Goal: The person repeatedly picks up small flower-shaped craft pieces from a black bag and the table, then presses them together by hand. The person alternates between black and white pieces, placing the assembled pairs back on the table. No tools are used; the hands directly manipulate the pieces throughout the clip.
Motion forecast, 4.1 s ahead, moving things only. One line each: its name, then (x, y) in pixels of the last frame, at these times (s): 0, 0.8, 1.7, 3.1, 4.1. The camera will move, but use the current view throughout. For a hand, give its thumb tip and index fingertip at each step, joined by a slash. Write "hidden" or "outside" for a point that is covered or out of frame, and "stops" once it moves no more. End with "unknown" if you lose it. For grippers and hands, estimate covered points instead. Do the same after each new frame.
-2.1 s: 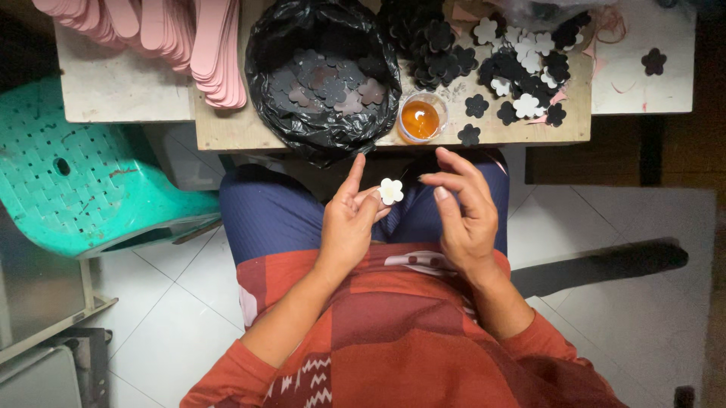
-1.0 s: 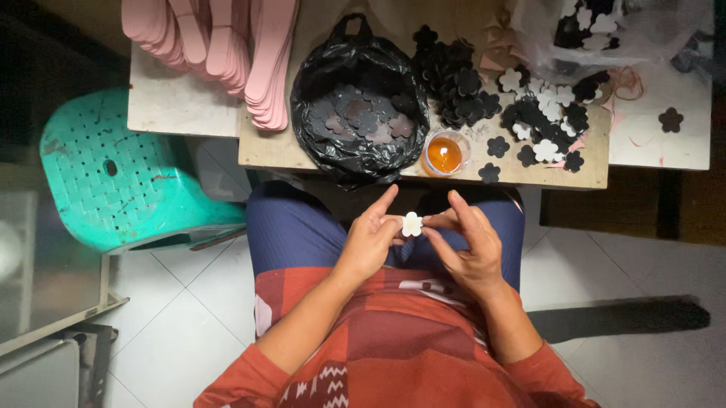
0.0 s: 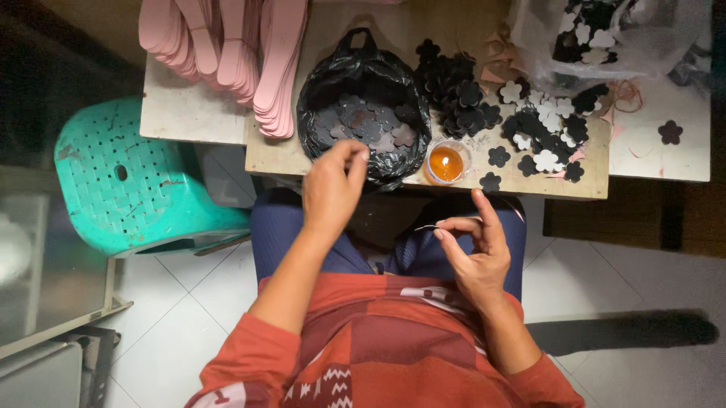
black and white flower cutout: (427, 228) (420, 226) (420, 248) (425, 243) (415, 248)
dark brown flower cutout: hidden (330, 127) (396, 215) (413, 243) (413, 249)
left hand: (362, 155)/(360, 153) (323, 128)/(329, 122) (392, 210)/(399, 200) (400, 241)/(407, 209) (399, 243)/(410, 212)
right hand: (439, 234)/(478, 191) (434, 232)/(466, 191) (428, 248)/(452, 193) (439, 240)/(461, 198) (429, 245)/(450, 199)

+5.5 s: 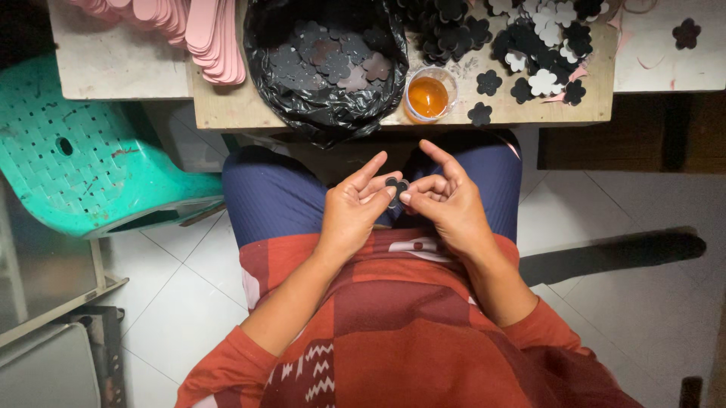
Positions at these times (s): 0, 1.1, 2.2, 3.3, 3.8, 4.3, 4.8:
black and white flower cutout: (396, 187) (399, 183) (407, 184) (448, 3) stops
black and white flower cutout: (543, 83) (543, 83) (543, 83) (543, 83) (566, 76) (530, 147) (445, 186)
left hand: (392, 189)/(383, 153) (398, 194)/(382, 152) (396, 192)/(392, 159) (380, 185)/(381, 162) (393, 190)/(396, 168) (412, 187)/(410, 155) (411, 205)/(421, 196)
right hand: (408, 195)/(425, 146) (414, 183)/(431, 144) (412, 191)/(428, 148) (517, 70)/(584, 24) (531, 96)/(591, 41) (495, 161)/(550, 144) (442, 212)/(480, 194)

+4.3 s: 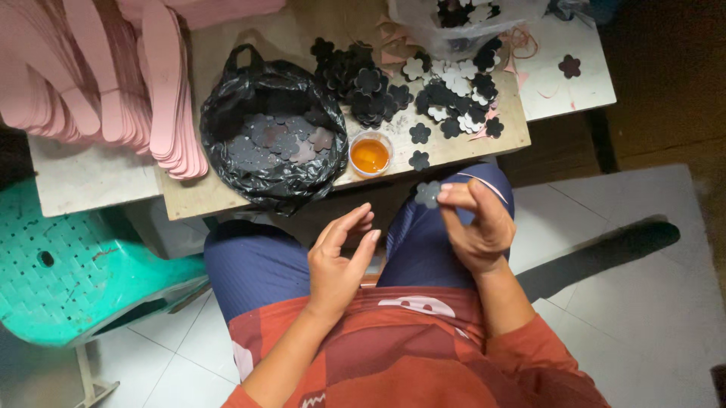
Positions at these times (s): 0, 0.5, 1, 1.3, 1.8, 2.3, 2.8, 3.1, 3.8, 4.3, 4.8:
black and white flower cutout: (428, 194) (374, 237) (361, 242) (360, 251) (347, 231) (354, 235) (351, 239) (350, 240) (349, 247) (338, 244) (341, 241)
left hand: (374, 234)/(366, 207) (374, 252)/(379, 242) (369, 250)/(374, 241) (371, 249)/(375, 241) (359, 234)/(352, 229) (360, 233)/(355, 206) (365, 234)/(357, 204) (361, 233)/(351, 202) (367, 234)/(359, 202) (361, 218)/(362, 207) (259, 149)/(237, 123)
right hand: (441, 198)/(475, 178) (404, 252)/(423, 233) (391, 252)/(424, 188) (390, 240)/(428, 202) (403, 241)/(420, 194) (408, 240)/(390, 230) (387, 244)/(374, 230) (393, 247)/(383, 239) (389, 240)/(394, 222) (397, 232)/(406, 210) (393, 233)/(398, 210)

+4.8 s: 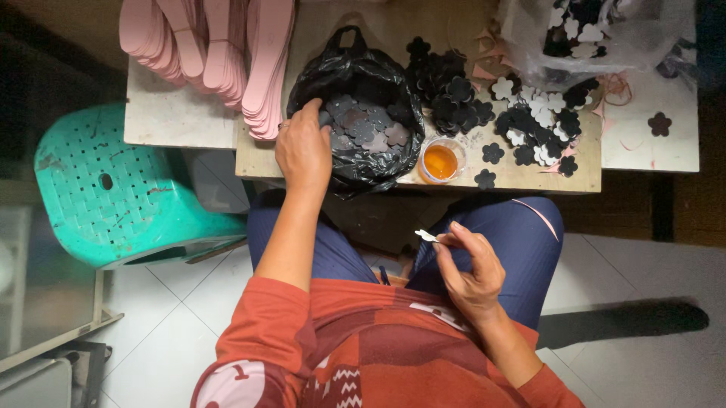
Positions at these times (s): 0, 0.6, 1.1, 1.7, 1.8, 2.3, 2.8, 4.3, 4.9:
black and white flower cutout: (427, 236) (428, 230) (432, 231) (428, 230) (428, 229) (426, 232) (421, 249) (410, 256) (409, 254)
dark brown flower cutout: hidden hidden (363, 110) (318, 94) (332, 82) (371, 188) (397, 246) (408, 256) (408, 253)
left hand: (328, 129)/(316, 99) (343, 125)/(341, 117) (367, 112)/(362, 101) (328, 86)/(325, 80) (324, 78)/(321, 71) (366, 166)/(372, 156) (381, 226)/(398, 218) (392, 235)/(409, 225) (409, 253)/(408, 223)
right hand: (440, 242)/(456, 222) (441, 238)/(461, 216) (445, 238)/(466, 216) (439, 236)/(459, 212) (441, 236)/(460, 212) (439, 241)/(463, 209) (437, 252)/(452, 215) (427, 254)/(443, 217) (424, 253)/(441, 216)

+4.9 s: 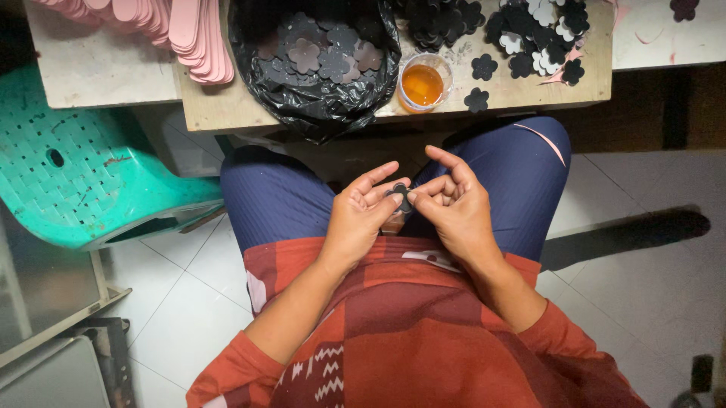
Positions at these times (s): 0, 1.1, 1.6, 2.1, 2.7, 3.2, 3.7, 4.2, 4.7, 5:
black and white flower cutout: (399, 196) (401, 188) (402, 188) (406, 188) (404, 188) (399, 189) (396, 188) (415, 147) outside outside
dark brown flower cutout: (398, 196) (401, 186) (402, 185) (406, 187) (404, 187) (400, 189) (397, 188) (415, 147) hidden hidden
left hand: (398, 195)/(395, 163) (401, 194)/(392, 161) (402, 194)/(394, 163) (368, 171)/(370, 179) (401, 193)/(393, 168) (396, 189)/(388, 165) (394, 190)/(388, 169) (383, 182)/(376, 157) (364, 185)/(364, 169) (383, 188)/(383, 172)
right hand: (415, 193)/(430, 151) (416, 191)/(434, 146) (417, 189)/(434, 147) (420, 185)/(436, 149) (418, 187)/(433, 150) (418, 187)/(429, 150) (408, 193)/(421, 151) (430, 148)/(450, 97) (509, 34)/outside (499, 57)/outside

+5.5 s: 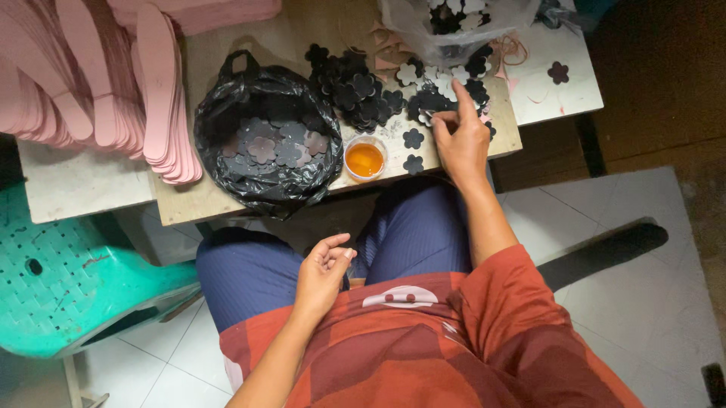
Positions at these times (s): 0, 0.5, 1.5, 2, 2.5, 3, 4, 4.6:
black and white flower cutout: (428, 117) (425, 169) (351, 243) (352, 243) (356, 245) (360, 241) (350, 245) (353, 243)
dark flower cutout: hidden hidden hidden hidden hidden hidden (248, 138) (237, 160)
left hand: (349, 253)/(348, 237) (356, 246)/(360, 232) (347, 248)/(344, 221) (346, 246)/(344, 220) (348, 247)/(342, 219) (324, 223)/(324, 213) (251, 144)/(242, 128) (252, 152)/(239, 152)
right hand: (434, 115)/(458, 70) (428, 166)/(452, 129) (372, 258)/(353, 242) (383, 246)/(369, 233) (379, 241)/(378, 213) (382, 239)/(390, 211) (371, 242)/(376, 209) (372, 241)/(378, 208)

